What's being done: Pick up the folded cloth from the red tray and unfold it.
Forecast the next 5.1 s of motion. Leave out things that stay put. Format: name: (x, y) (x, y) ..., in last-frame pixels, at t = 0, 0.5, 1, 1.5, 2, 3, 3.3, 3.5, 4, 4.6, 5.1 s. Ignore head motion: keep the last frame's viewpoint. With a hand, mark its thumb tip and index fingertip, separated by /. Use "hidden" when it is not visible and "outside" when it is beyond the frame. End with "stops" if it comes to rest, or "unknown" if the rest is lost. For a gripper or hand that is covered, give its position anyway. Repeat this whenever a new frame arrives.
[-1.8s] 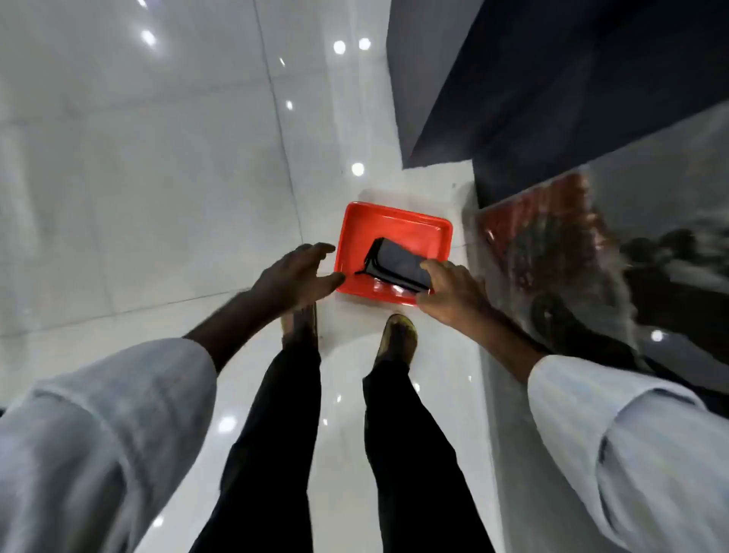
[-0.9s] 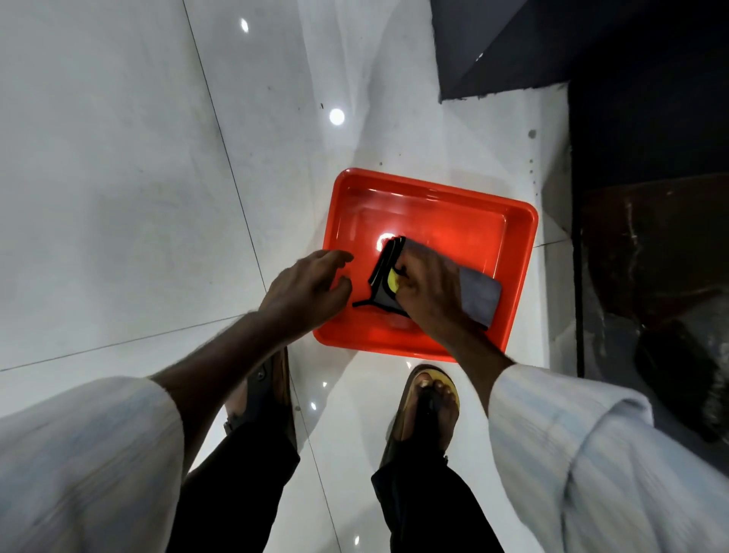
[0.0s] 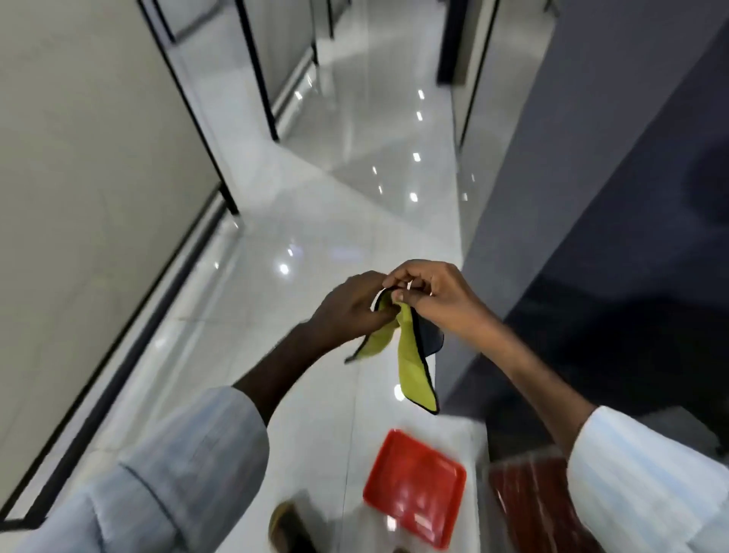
yellow and grey cloth with black trim: (410, 344) (202, 252) outside outside outside hidden hidden hidden hidden hidden outside
left hand: (395, 302)/(393, 288) (53, 52)/(56, 114) outside outside outside unknown
right hand: (399, 296)/(388, 288) (120, 94)/(100, 69) outside outside unknown

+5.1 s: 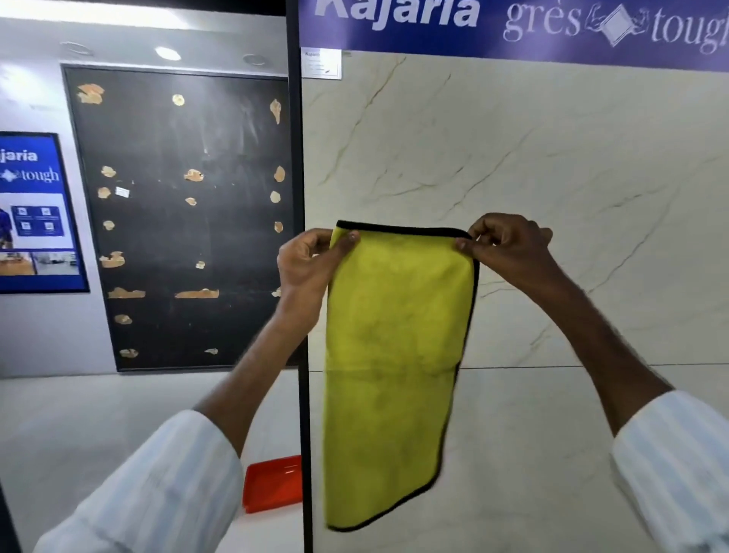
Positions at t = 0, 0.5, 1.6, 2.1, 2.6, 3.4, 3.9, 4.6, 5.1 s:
yellow and grey cloth with black trim: (395, 365) (384, 337) (371, 396) (378, 382) (393, 373) (393, 317) (382, 364) (340, 374) (342, 301)
left hand: (355, 235)/(348, 238) (354, 192)/(347, 200) (321, 344)/(336, 352) (323, 310)/(322, 322) (338, 329)/(337, 322) (335, 262)/(326, 256) (324, 307)/(319, 309) (313, 293)/(304, 303) (248, 288)/(290, 297)
right hand: (454, 243)/(473, 248) (440, 279)/(435, 257) (414, 349)/(406, 346) (407, 343)/(402, 329) (421, 321)/(427, 313) (446, 260)/(458, 258) (429, 347)/(454, 320) (370, 398)/(361, 385) (384, 320)/(374, 308)

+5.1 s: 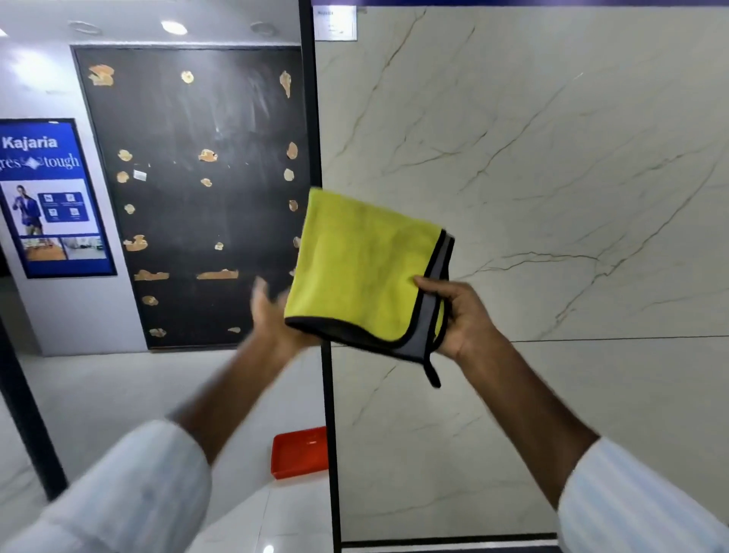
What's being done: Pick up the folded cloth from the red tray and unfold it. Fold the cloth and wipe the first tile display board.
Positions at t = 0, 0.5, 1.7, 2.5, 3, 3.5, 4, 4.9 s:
yellow and grey cloth with black trim: (367, 274) (379, 362) (419, 322) (455, 327) (422, 295) (362, 240) (354, 140) (348, 131)
left hand: (272, 263)/(313, 271) (328, 340)/(346, 359) (407, 266)/(413, 259) (443, 297)/(421, 275) (410, 265)/(386, 249) (357, 208)/(344, 195) (304, 112)/(304, 105) (309, 136)/(312, 132)
right hand: (410, 291)/(399, 280) (419, 352)/(414, 353) (417, 322)/(399, 292) (430, 316)/(448, 303) (426, 315)/(419, 303) (355, 231)/(368, 203) (355, 123)/(375, 113) (334, 127)/(346, 96)

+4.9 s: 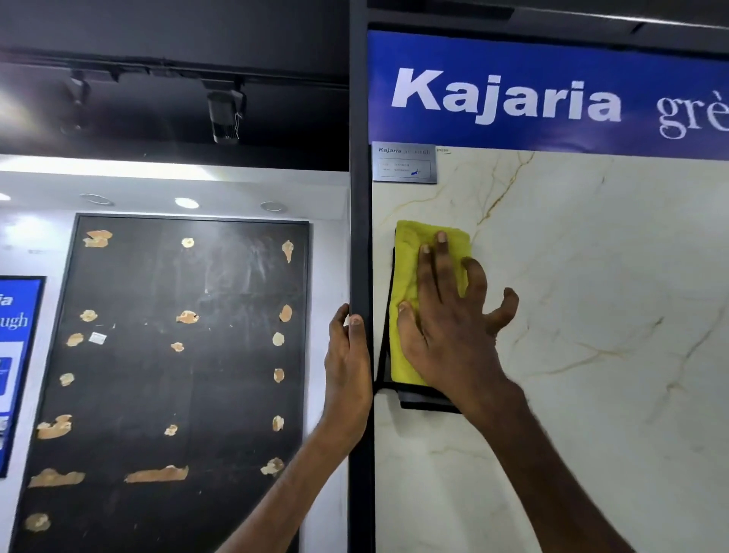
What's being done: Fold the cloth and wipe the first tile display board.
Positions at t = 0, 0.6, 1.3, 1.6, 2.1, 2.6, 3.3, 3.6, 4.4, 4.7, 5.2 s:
yellow and grey cloth with black trim: (429, 310) (416, 242) (423, 344) (421, 422) outside outside outside (515, 506) (495, 322) (489, 266) (505, 276)
left hand: (352, 316)/(351, 308) (354, 317)/(347, 300) (355, 319)/(348, 307) (358, 315)/(350, 306) (369, 403)/(343, 374) (367, 405)/(345, 376) (432, 457)/(419, 407) (433, 459)/(419, 408) (426, 323)/(410, 269) (437, 301)/(417, 250) (451, 312)/(431, 256)
right hand: (403, 305)/(422, 254) (375, 238)/(403, 190) (386, 338)/(415, 284) (376, 400)/(405, 344) outside outside outside (468, 495)/(510, 443) (454, 318)/(488, 271) (447, 256)/(477, 213) (469, 261)/(493, 212)

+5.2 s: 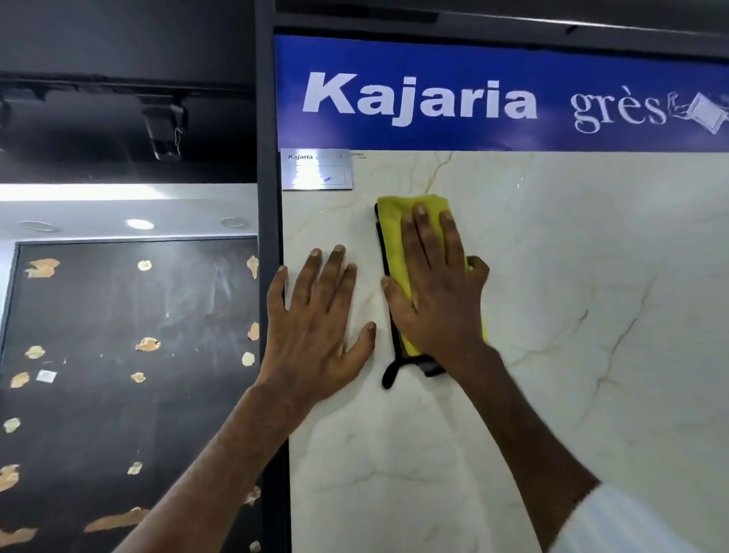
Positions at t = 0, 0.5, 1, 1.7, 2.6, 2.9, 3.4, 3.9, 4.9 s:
yellow and grey cloth with black trim: (427, 282) (464, 287) (461, 231) (510, 510) outside outside (570, 435) (536, 270) (553, 215)
left hand: (371, 324)/(349, 266) (395, 345)/(371, 282) (401, 393)/(381, 329) (410, 441)/(384, 376) outside/(445, 497) outside/(445, 495) (454, 413)/(429, 360) (467, 343)/(442, 290) (501, 353)/(484, 302)
right hand: (388, 268)/(411, 216) (424, 281)/(449, 231) (428, 246)/(453, 197) (461, 503)/(496, 445) outside/(545, 521) outside (526, 453)/(555, 396) (498, 267)/(524, 222) (519, 217)/(536, 173)

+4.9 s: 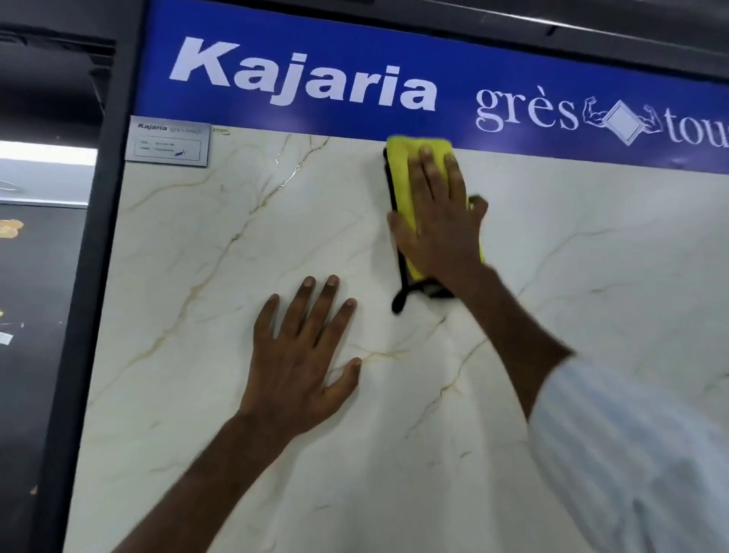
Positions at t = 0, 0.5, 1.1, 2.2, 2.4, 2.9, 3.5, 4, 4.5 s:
yellow and grey cloth with black trim: (433, 214) (463, 506) outside outside outside (533, 525) (515, 323) (535, 197) (548, 230)
left hand: (349, 352)/(340, 298) (345, 372)/(333, 318) (368, 547)/(349, 469) outside/(388, 488) (419, 515)/(411, 448) (424, 400)/(406, 348) (435, 342)/(412, 292) (465, 339)/(436, 281) (488, 364)/(452, 301)
right hand: (395, 213)/(420, 168) (409, 510)/(440, 450) outside outside outside (483, 506)/(515, 451) (475, 317)/(506, 271) (503, 193)/(529, 154) (517, 238)/(537, 199)

